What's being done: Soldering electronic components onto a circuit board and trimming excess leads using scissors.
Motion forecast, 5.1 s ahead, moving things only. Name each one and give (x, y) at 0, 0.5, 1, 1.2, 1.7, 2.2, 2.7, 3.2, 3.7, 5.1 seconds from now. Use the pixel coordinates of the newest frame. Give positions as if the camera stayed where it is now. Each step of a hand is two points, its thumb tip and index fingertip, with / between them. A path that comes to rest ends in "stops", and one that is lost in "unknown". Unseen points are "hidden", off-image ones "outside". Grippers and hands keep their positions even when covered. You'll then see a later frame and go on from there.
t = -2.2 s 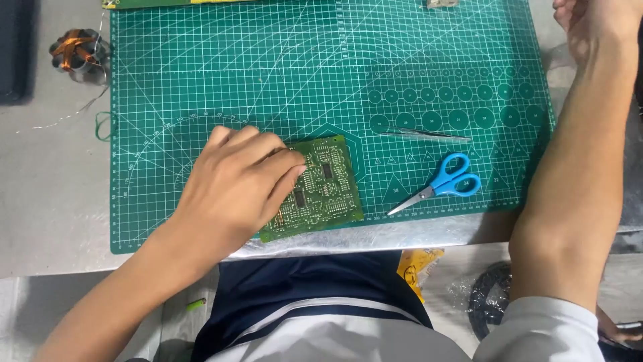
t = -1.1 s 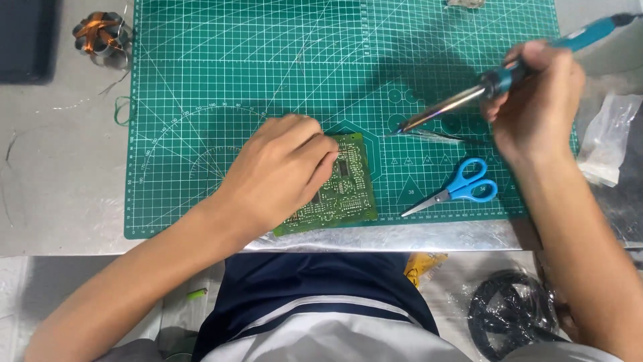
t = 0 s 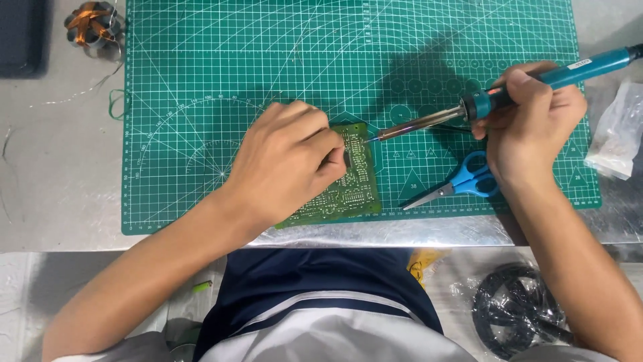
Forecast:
teal soldering iron: (499, 98) (507, 95) (506, 96) (504, 95) (500, 94) (499, 93) (498, 96) (496, 94) (530, 74) hidden
left hand: (326, 141)/(326, 161) (339, 146)/(334, 154) (340, 146)/(335, 152) (339, 145)/(334, 153) (337, 143)/(332, 151) (336, 142)/(332, 155) (336, 145)/(332, 157) (338, 145)/(333, 153) (335, 144)/(335, 149) (344, 228)/(360, 126)
right hand: (514, 78)/(500, 95) (512, 77)/(497, 94) (509, 78)/(496, 91) (509, 76)/(494, 91) (509, 76)/(496, 90) (510, 73)/(495, 91) (510, 74)/(493, 90) (508, 73)/(492, 89) (547, 54)/(533, 69) unknown

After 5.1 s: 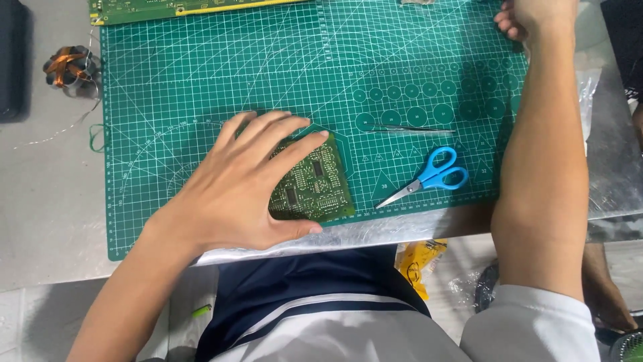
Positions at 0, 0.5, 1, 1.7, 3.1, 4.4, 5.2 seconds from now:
small green circuit board: (304, 178) (298, 173) (312, 166) (315, 169) (313, 183) (321, 189) (323, 191)
left hand: (320, 230)/(325, 136) (316, 217)/(319, 142) (321, 194)/(326, 165) (303, 166)/(296, 166) (315, 178)/(314, 174) (318, 172)/(308, 178) (316, 176)/(314, 180)

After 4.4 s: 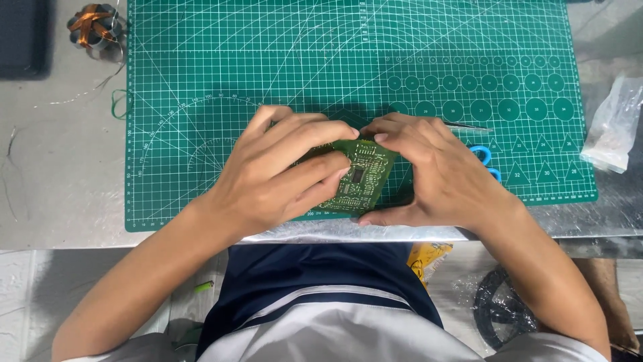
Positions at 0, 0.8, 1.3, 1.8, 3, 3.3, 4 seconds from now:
small green circuit board: (348, 177) (350, 179) (353, 180) (353, 180) (327, 175) (324, 177) (332, 173)
teal soldering iron: hidden hidden hidden hidden outside outside (509, 75)
left hand: (347, 159)/(336, 164) (346, 162)/(343, 167) (345, 162)/(346, 165) (342, 161)/(340, 165) (329, 160)/(332, 154) (333, 154)/(333, 154) (338, 149)/(335, 154)
right hand: (363, 227)/(377, 138) (366, 184)/(361, 127) (365, 187)/(363, 128) (367, 186)/(368, 128) outside/(569, 2) outside (537, 36)/(531, 58)

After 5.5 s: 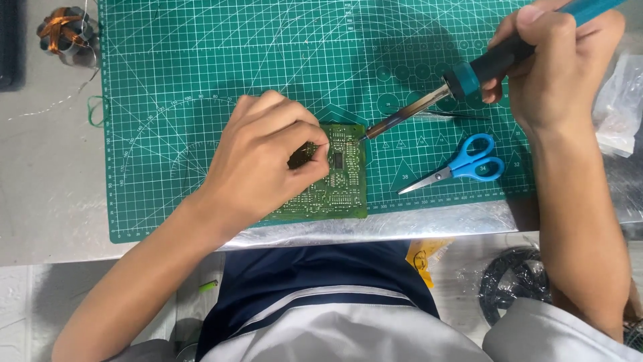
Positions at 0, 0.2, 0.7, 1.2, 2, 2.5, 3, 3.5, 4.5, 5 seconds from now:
left hand: (322, 146)/(320, 154) (321, 147)/(317, 157) (321, 145)/(319, 152) (320, 143)/(318, 153) (319, 145)/(318, 154) (320, 143)/(318, 153) (316, 145)/(315, 157) (315, 147)/(316, 155) (319, 154)/(314, 159) (309, 153)/(308, 155)
right hand: (525, 17)/(521, 35) (525, 17)/(521, 34) (526, 20)/(519, 39) (523, 21)/(516, 46) (522, 23)/(508, 57) (523, 22)/(506, 55) (524, 23)/(522, 57) (522, 22)/(505, 54) outside outside

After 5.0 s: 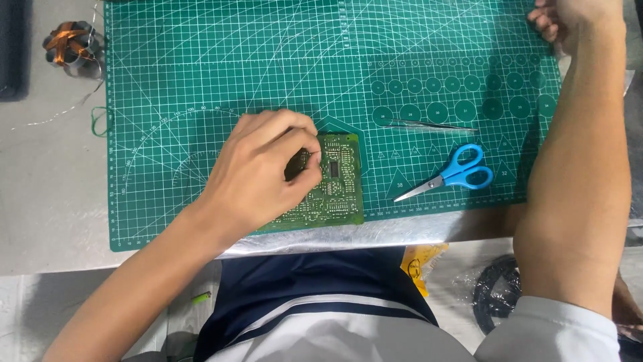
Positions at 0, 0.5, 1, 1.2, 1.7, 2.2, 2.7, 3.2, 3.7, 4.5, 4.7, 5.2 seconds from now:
blue-handled scissors: (448, 176) (448, 176) (448, 176) (448, 176) (448, 176) (448, 176) (448, 176) (448, 176) (448, 176) (449, 174) (453, 178) (457, 189)
left hand: (311, 160)/(310, 162) (311, 162)/(309, 162) (315, 158)/(315, 166) (314, 161)/(310, 168) (310, 171)/(306, 178) (304, 170)/(304, 179) (296, 168)/(296, 178) (295, 170)/(291, 178) (293, 172)/(287, 187) (286, 171)/(285, 189) stops
right hand: outside/(538, 7) outside/(532, 8) (338, 236)/(343, 121) (344, 238)/(351, 136) (339, 231)/(355, 166) (339, 230)/(356, 171) (339, 231)/(354, 176) (337, 229)/(350, 173) (336, 231)/(347, 172) (482, 185)/(469, 158) (482, 187)/(481, 170) (470, 224)/(483, 206)

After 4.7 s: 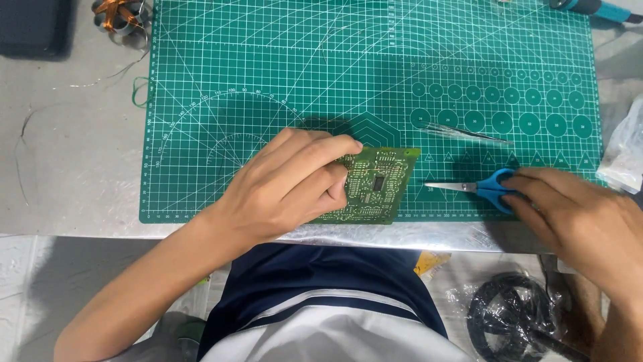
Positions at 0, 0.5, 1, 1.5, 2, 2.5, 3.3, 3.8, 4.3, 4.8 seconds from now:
small green circuit board: (360, 185) (359, 186) (363, 182) (363, 182) (364, 181) (362, 181) (361, 180) (347, 175) (341, 180) (357, 172)
blue-handled scissors: (482, 188) (482, 200) (403, 264) (383, 239) (381, 235) (380, 234) (378, 232) (399, 237) (508, 179) hidden
left hand: (330, 163)/(327, 179) (330, 163)/(327, 182) (334, 162)/(331, 181) (333, 163)/(329, 180) (336, 161)/(332, 177) (335, 162)/(328, 180) (331, 159)/(327, 179) (332, 158)/(328, 167) (334, 166)/(337, 165) (368, 185)/(363, 186)
right hand: (512, 201)/(512, 183) (492, 236)/(507, 219) (399, 304)/(396, 279) (379, 270)/(382, 270) (381, 267)/(382, 265) (379, 268)/(379, 264) (380, 261)/(380, 263) (400, 276)/(399, 260) (529, 194)/(524, 181) (461, 226)/(443, 204)

